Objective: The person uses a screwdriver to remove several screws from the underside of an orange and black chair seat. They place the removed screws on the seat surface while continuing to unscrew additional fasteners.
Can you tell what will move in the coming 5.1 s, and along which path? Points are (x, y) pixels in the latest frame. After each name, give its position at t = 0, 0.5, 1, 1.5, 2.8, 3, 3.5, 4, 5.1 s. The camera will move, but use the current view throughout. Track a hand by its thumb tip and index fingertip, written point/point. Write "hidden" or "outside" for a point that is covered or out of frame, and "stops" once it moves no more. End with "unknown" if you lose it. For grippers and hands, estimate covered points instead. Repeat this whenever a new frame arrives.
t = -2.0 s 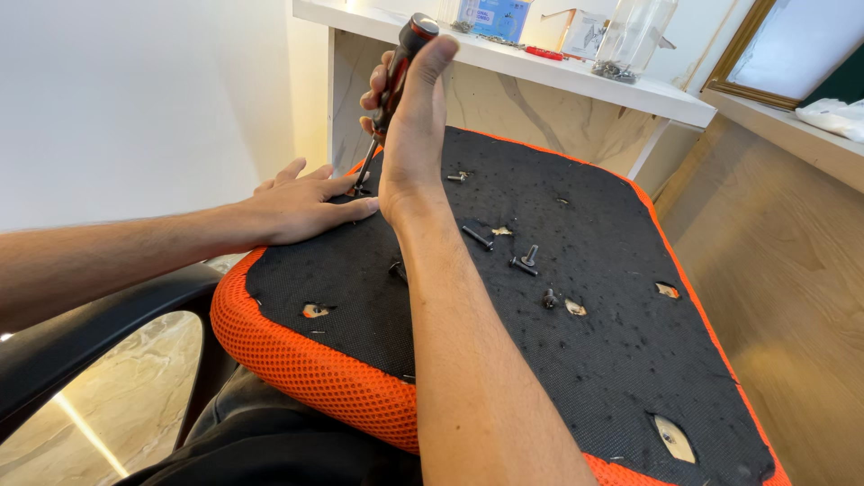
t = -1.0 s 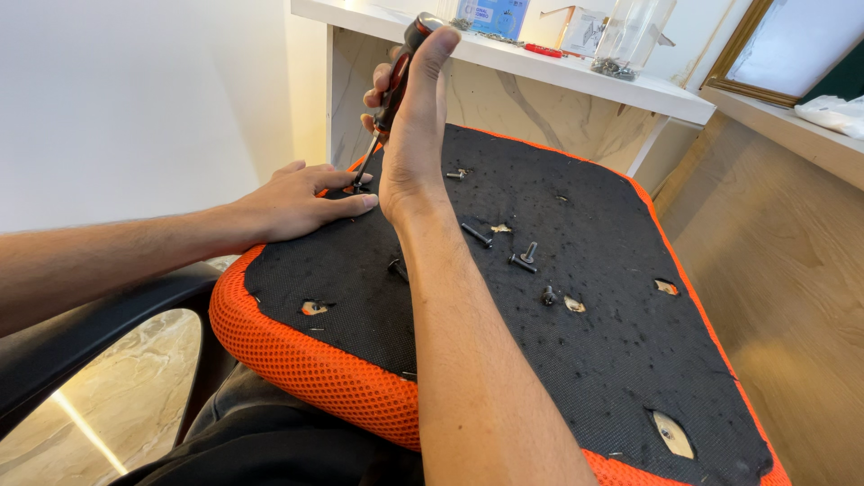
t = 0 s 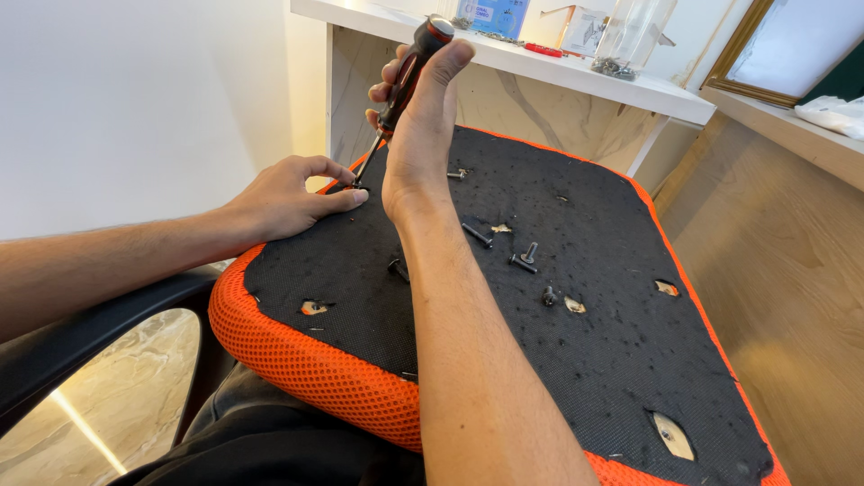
red and black screwdriver: (402, 89) (401, 91) (405, 92) (402, 92) (376, 58) (361, 60) (380, 62) (388, 71) (379, 48)
right hand: (470, 67)/(398, 78) (469, 67)/(389, 71) (472, 59)/(389, 80) (462, 60)/(400, 69) (429, 10)/(355, 45) (393, 5)/(355, 48) (424, 20)/(358, 44) (425, 16)/(385, 57) (418, 12)/(355, 43)

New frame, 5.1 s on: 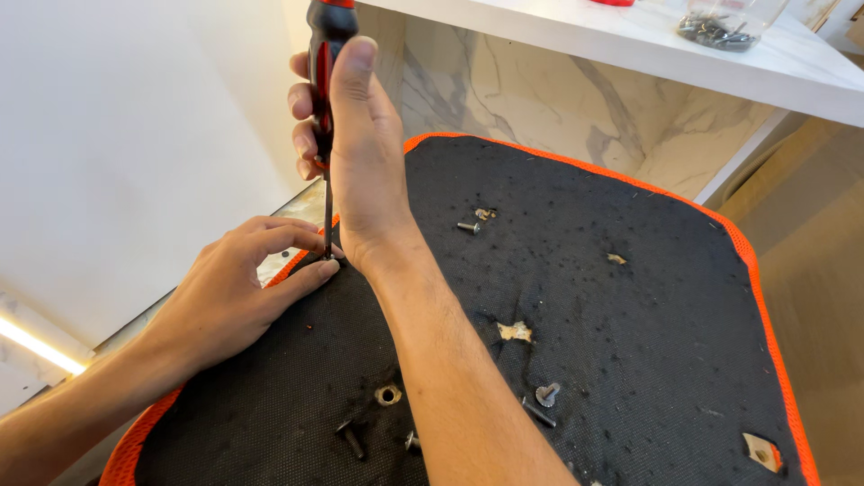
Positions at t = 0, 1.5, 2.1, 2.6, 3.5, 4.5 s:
red and black screwdriver: (324, 94) (370, 135) (386, 141) (379, 122) (419, 147) (391, 138)
left hand: (326, 271)/(323, 249) (326, 275)/(330, 259) (327, 272)/(331, 254) (330, 273)/(335, 258) (346, 270)/(334, 239) (339, 272)/(313, 267)
right hand: (372, 43)/(294, 76) (450, 86)/(357, 98) (466, 93)/(386, 105) (457, 52)/(377, 87) (464, 40)/(437, 89) (399, 66)/(401, 46)

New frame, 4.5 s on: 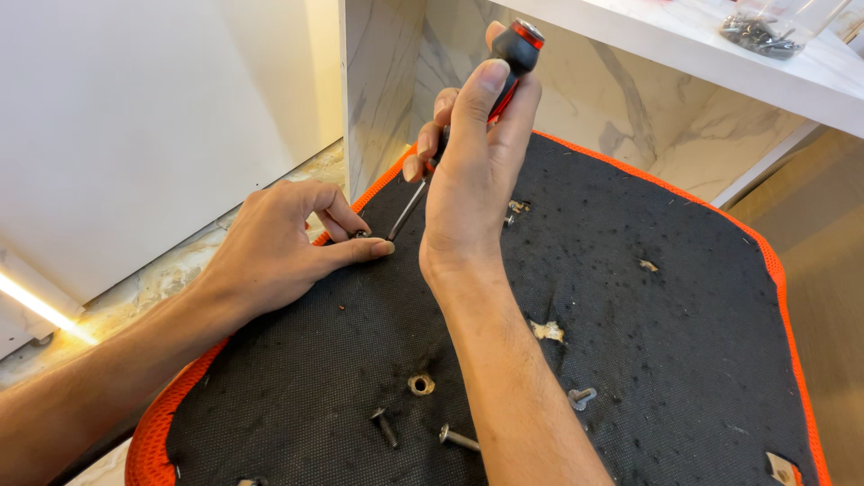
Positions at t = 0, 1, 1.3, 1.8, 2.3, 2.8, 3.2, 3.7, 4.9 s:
red and black screwdriver: (466, 124) (423, 88) (424, 89) (381, 89) (402, 95) (413, 104) (413, 110) (431, 112) (416, 94)
left hand: (380, 252)/(351, 244) (370, 250)/(361, 241) (372, 248)/(363, 238) stops
right hand: (500, 51)/(486, 29) (414, 22)/(393, 47) (427, 30)/(389, 59) (431, 53)/(386, 58) (478, 63)/(357, 80) (488, 78)/(397, 71) (448, 79)/(393, 82) (517, 73)/(399, 79) (485, 92)/(389, 105)

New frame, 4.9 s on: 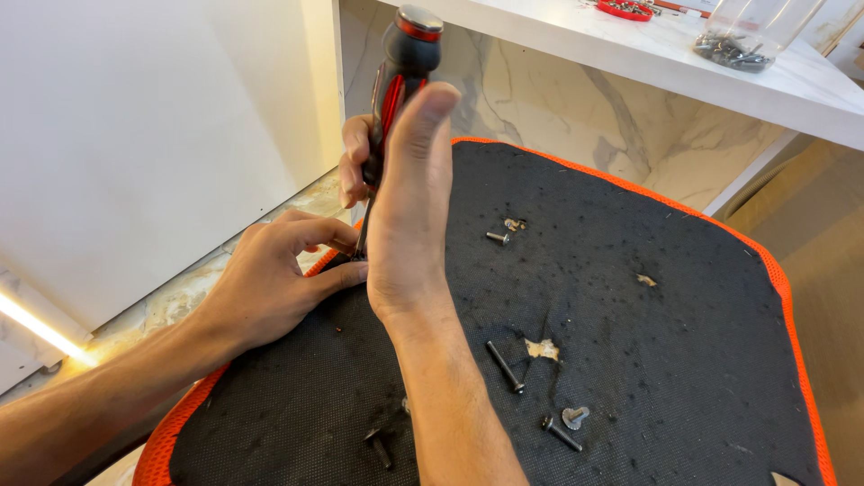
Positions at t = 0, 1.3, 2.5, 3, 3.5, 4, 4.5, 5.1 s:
red and black screwdriver: (389, 115) (409, 128) (397, 127) (405, 124) (386, 111) (384, 116) stops
left hand: (365, 275)/(361, 251) (357, 268)/(355, 240) (356, 270)/(355, 249) (356, 269)/(352, 240) (356, 269)/(350, 246) (355, 267)/(352, 239) (357, 266)/(355, 208) (356, 265)/(353, 222)
right hand: (449, 109)/(367, 126) (458, 103)/(392, 107) (474, 105)/(358, 120) (462, 88)/(393, 113) (462, 88)/(347, 106) (453, 85)/(367, 97) (464, 92)/(351, 113) (416, 74)/(372, 83)

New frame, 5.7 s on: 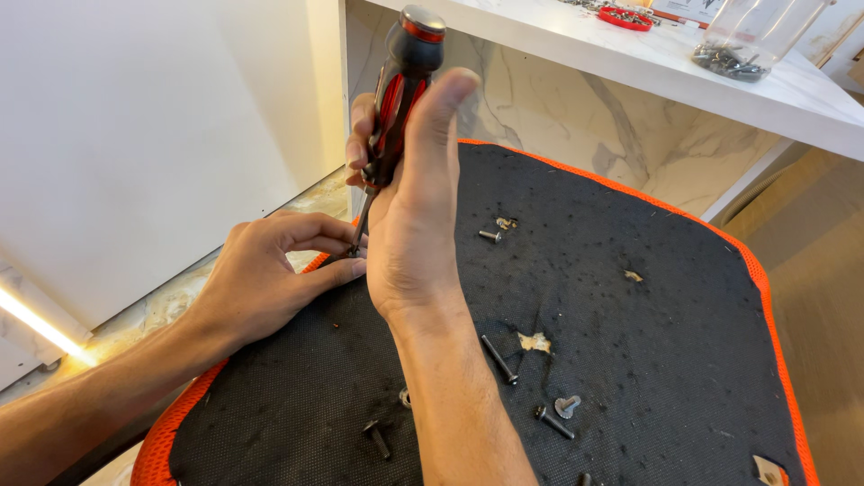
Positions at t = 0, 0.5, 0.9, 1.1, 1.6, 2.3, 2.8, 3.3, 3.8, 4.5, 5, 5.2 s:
red and black screwdriver: (393, 119) (395, 119) (406, 125) (399, 125) (403, 125) (387, 124) (387, 118) (405, 125) (379, 119) (370, 118) (394, 120) (394, 123)
right hand: (470, 92)/(371, 109) (453, 92)/(386, 94) (491, 90)/(376, 102) (460, 78)/(395, 93) (485, 98)/(367, 109) (482, 79)/(367, 114) (423, 85)/(375, 96) (491, 92)/(367, 107) (446, 92)/(358, 108) (432, 88)/(355, 100) (468, 92)/(356, 100) (426, 90)/(382, 93)

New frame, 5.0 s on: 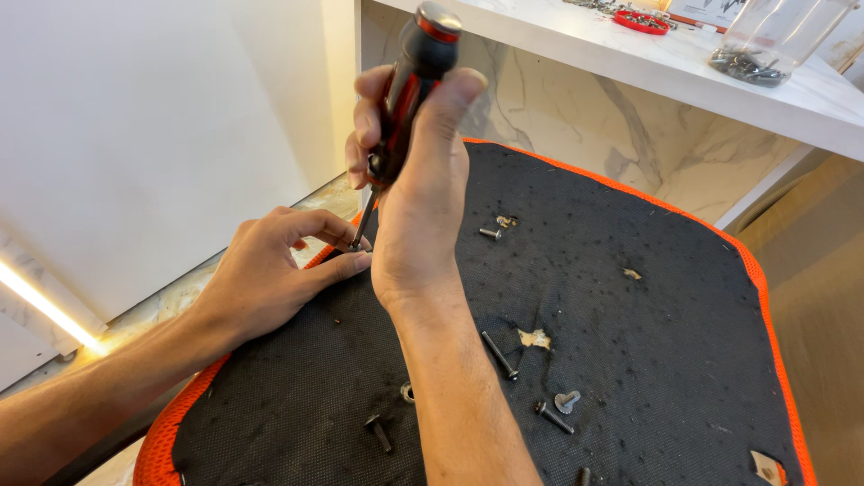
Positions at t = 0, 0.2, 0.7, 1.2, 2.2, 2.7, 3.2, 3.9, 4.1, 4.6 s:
red and black screwdriver: (402, 116) (402, 118) (411, 119) (377, 110) (381, 113) (412, 117) (386, 113) stops
right hand: (475, 87)/(365, 97) (434, 85)/(392, 90) (496, 82)/(384, 92) (435, 71)/(374, 95) (450, 86)/(375, 114) (512, 72)/(389, 82) (474, 65)/(365, 90) (471, 78)/(357, 120) (470, 85)/(378, 107) (462, 82)/(355, 91)

